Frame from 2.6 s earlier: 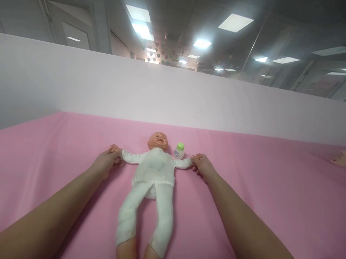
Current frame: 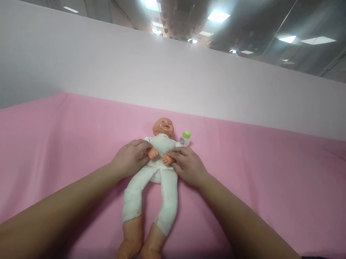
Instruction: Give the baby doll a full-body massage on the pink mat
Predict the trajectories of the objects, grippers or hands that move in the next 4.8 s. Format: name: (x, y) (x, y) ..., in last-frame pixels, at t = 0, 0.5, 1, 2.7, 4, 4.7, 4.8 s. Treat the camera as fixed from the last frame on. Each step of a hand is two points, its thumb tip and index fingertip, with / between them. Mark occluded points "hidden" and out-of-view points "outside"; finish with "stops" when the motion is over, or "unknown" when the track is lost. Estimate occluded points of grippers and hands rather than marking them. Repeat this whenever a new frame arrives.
right hand: (174, 162)/(166, 154) (198, 144)/(202, 141) (187, 150)/(192, 138) (188, 149)/(191, 137) unknown

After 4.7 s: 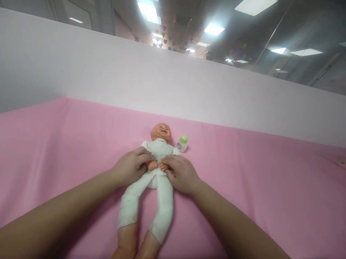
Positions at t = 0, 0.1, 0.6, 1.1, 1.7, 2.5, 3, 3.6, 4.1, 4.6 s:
baby doll in white outfit: (157, 164) (158, 164) (157, 163) (162, 165) (165, 163) (164, 162) (163, 166) (162, 165) (164, 164) (163, 162)
left hand: (147, 164)/(155, 161) (147, 159)/(151, 155) (120, 143)/(118, 141) (142, 181)/(156, 159) (152, 184)/(166, 181) (155, 186)/(164, 168) (161, 211)/(178, 200) (149, 162)/(158, 150) (154, 179)/(169, 171) (156, 190)/(172, 186)
right hand: (169, 169)/(161, 163) (172, 165)/(167, 156) (195, 149)/(200, 146) (197, 150)/(204, 146) (197, 146)/(202, 144) (181, 151)/(184, 141) (199, 150)/(205, 146) (174, 156)/(169, 150) (191, 146)/(195, 140) (199, 148)/(206, 145)

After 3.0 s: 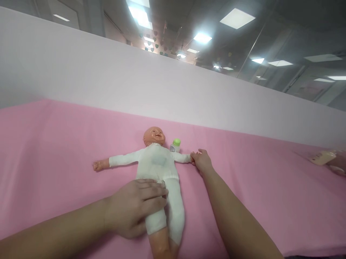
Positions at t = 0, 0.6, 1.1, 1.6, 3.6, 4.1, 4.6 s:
left hand: (155, 220)/(172, 207) (141, 168)/(150, 154) (147, 186)/(162, 177) (149, 197)/(166, 192) (143, 164)/(151, 157) (149, 190)/(164, 176) (147, 186)/(161, 174)
right hand: (191, 152)/(198, 149) (168, 160)/(162, 154) (184, 149)/(187, 143) (192, 151)/(198, 147) (168, 160)/(158, 152) (187, 148)/(190, 143) (189, 149)/(197, 142)

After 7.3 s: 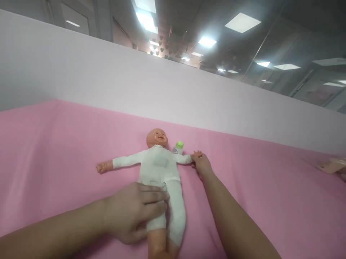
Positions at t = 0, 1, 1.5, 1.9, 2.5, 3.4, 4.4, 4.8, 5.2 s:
baby doll in white outfit: (158, 170) (160, 170) (158, 171) (153, 169) (145, 167) (143, 168) (146, 169) stops
left hand: (154, 228)/(171, 213) (149, 178)/(157, 163) (152, 228)/(171, 220) (143, 211)/(164, 199) (138, 161)/(129, 167) (134, 153)/(124, 138) (124, 143)/(123, 145) (117, 143)/(117, 144) (144, 160)/(140, 141)
right hand: (191, 154)/(195, 152) (170, 160)/(170, 150) (193, 154)/(200, 150) (171, 168)/(164, 161) (162, 192)/(152, 164) (166, 175)/(160, 165) (139, 227)/(134, 207) (128, 248)/(120, 234) (151, 192)/(147, 177)

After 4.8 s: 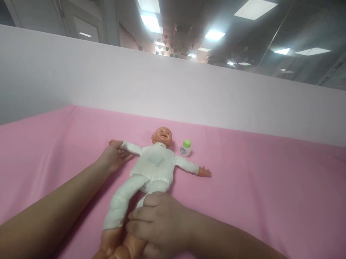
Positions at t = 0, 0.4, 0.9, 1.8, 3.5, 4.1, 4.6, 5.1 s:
left hand: (126, 143)/(126, 144) (152, 159)/(147, 140) (150, 157)/(150, 144) (133, 140)/(132, 140) (140, 145)/(140, 140) (153, 154)/(162, 147) unknown
right hand: (136, 247)/(128, 232) (158, 192)/(153, 177) (156, 185)/(155, 165) (138, 242)/(135, 219) (138, 234)/(134, 212) (167, 171)/(166, 158) (150, 222)/(150, 207) (141, 246)/(137, 224)

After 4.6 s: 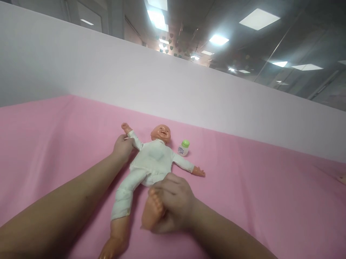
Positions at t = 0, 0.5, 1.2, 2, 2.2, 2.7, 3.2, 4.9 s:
right hand: (147, 216)/(149, 202) (137, 238)/(134, 217) (162, 177)/(157, 161) (136, 243)/(133, 225) (148, 212)/(141, 196) (163, 172)/(161, 158) (138, 233)/(130, 217) (135, 246)/(131, 223)

